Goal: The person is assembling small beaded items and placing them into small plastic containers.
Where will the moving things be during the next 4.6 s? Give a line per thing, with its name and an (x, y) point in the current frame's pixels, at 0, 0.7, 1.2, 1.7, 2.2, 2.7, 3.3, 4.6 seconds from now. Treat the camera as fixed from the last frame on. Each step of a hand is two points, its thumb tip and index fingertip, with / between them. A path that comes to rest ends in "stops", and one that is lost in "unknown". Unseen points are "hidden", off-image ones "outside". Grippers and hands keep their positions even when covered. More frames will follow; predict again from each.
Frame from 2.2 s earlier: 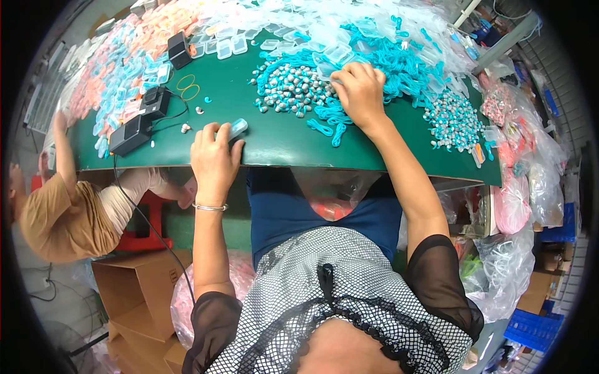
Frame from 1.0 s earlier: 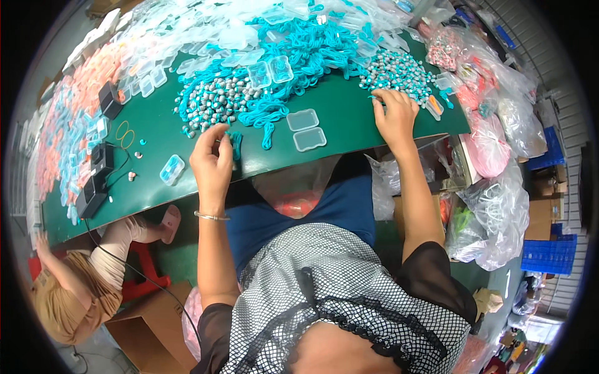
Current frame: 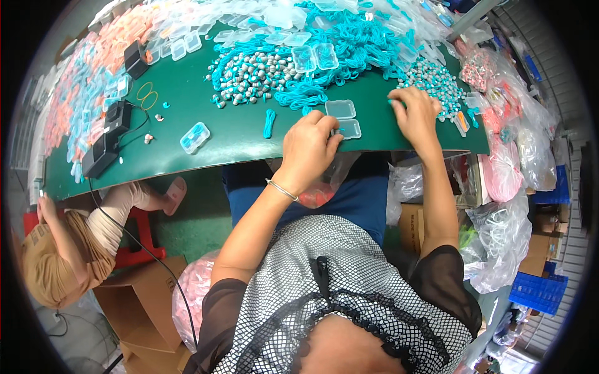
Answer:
small clear plastic case: (344, 119) (342, 117) (340, 130) (343, 117) (347, 120) (336, 135) (227, 131) (223, 133)
small clear plastic case: (314, 58) (314, 58) (314, 58) (314, 58) (314, 58) (314, 58) (324, 64) (342, 115)
turquoise cord bundle: hidden (307, 110) (305, 120) (345, 125) (347, 126) hidden hidden hidden
gray and turquoise earplug: (391, 101) (350, 128) hidden hidden hidden hidden hidden hidden
left hand: (339, 137)/(335, 129) (340, 140)/(337, 127) (336, 145)/(335, 133) (343, 139)/(340, 114) (345, 135)/(338, 106) (332, 144)/(326, 131) (227, 139)/(219, 131) (317, 136)/(313, 132)
right hand: (397, 101)/(394, 98) (355, 125)/(351, 121) (316, 114)/(307, 109) (358, 124)/(353, 117) (356, 112)/(354, 99) (340, 141)/(335, 126) (340, 78)/(328, 70) (401, 92)/(402, 87)

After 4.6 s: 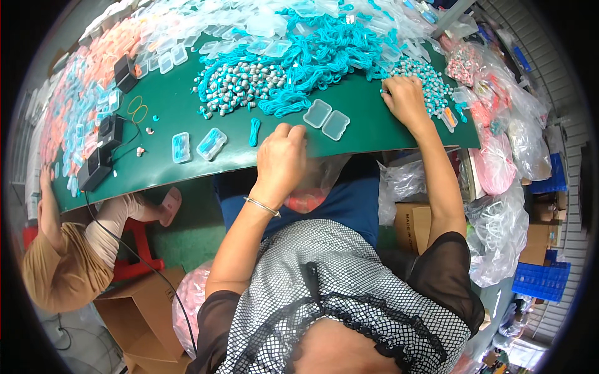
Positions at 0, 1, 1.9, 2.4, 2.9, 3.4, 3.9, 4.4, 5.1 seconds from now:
small clear plastic case: (327, 120) (326, 120) (325, 131) (325, 130) (331, 139) (306, 150) (287, 173) (275, 162) (284, 155)
turquoise cord bundle: hidden hidden (334, 128) (328, 135) (332, 138) hidden hidden hidden (287, 159)
gray and turquoise earplug: (383, 92) (336, 132) (333, 142) hidden hidden hidden hidden hidden hidden
left hand: (303, 141)/(299, 138) (328, 142)/(322, 122) (324, 155)/(319, 129) (323, 154)/(316, 128) (325, 148)/(321, 127) (304, 159)/(296, 147) (294, 184)/(278, 171) (285, 176)/(268, 163) (292, 179)/(274, 149)
right hand: (386, 93)/(386, 88) (344, 127)/(346, 123) (350, 127)/(344, 122) (337, 115)/(328, 105) (338, 155)/(335, 131) (312, 155)/(312, 140) (294, 174)/(291, 158) (282, 169)/(280, 153) (306, 163)/(288, 135)

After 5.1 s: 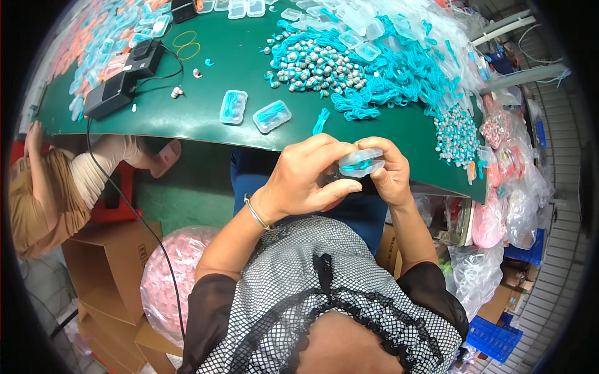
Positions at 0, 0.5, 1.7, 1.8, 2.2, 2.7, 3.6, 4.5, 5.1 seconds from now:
small clear plastic case: (360, 163) (362, 150) (216, 83) stops
small clear plastic case: (360, 47) (360, 47) (360, 45) (362, 48) (391, 137) (386, 139) (386, 139) (388, 138) (388, 144)
turquoise cord bundle: (357, 165) (359, 152) hidden hidden hidden hidden hidden hidden hidden
left hand: (357, 187)/(352, 153) (343, 165)/(339, 145) (215, 90)/(206, 83) (215, 94)/(206, 87) (307, 111)/(306, 104) (321, 100)/(321, 103) (340, 121)/(342, 118) (380, 149)/(381, 143) (378, 161)/(382, 145)
right hand: (374, 176)/(358, 141) (367, 172)/(364, 128) (368, 56)/(369, 49) (367, 60)/(371, 55) (384, 150)/(393, 148) (431, 140)/(432, 139) (431, 126)/(433, 122) (390, 151)/(394, 148) (385, 132)/(385, 124)

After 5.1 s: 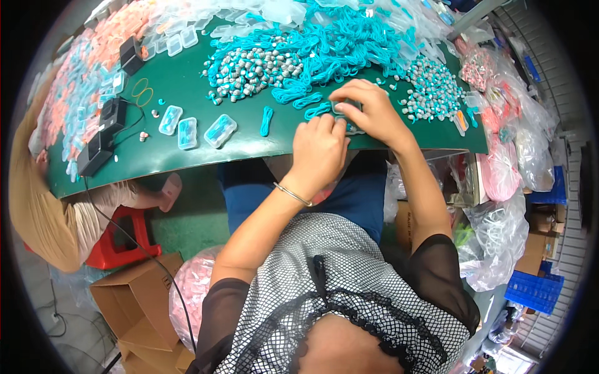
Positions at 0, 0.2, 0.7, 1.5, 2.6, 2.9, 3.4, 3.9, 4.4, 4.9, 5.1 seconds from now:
turquoise cord bundle: (318, 110) (313, 111) (352, 118) (350, 121) hidden hidden hidden hidden hidden hidden hidden
gray and turquoise earplug: hidden hidden hidden (346, 132) (341, 119) (339, 117) (336, 118) (335, 114) (330, 117) (334, 126) (338, 128)
left hand: (344, 140)/(342, 122) (346, 141)/(341, 124) (342, 139)/(335, 105) (343, 140)/(337, 115) (332, 122)/(336, 114) (332, 122)/(339, 112) (330, 123)/(337, 111) (324, 121)/(333, 115) (319, 123)/(328, 114) (330, 132)/(333, 120) (331, 132)/(335, 121)
right hand: (341, 108)/(339, 99) (328, 110)/(325, 102) (361, 124)/(363, 116) (357, 134)/(358, 130) (349, 120)/(341, 106) (348, 120)/(340, 108) (346, 118)/(340, 109) (345, 115)/(337, 102) (334, 127)/(329, 112) (343, 134)/(331, 120) (339, 134)/(335, 122)

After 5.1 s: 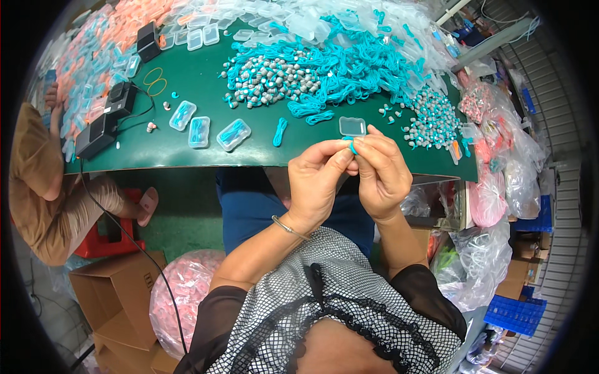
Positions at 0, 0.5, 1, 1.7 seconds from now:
gray and turquoise earplug: (353, 148) (346, 126) (375, 131) (354, 147)
left hand: (346, 151)/(350, 141) (334, 133)/(345, 128) (355, 143)/(351, 123) (345, 158)/(345, 134)
right hand: (352, 153)/(352, 143) (362, 135)/(354, 119) (375, 136)/(374, 126) (368, 136)/(368, 124)

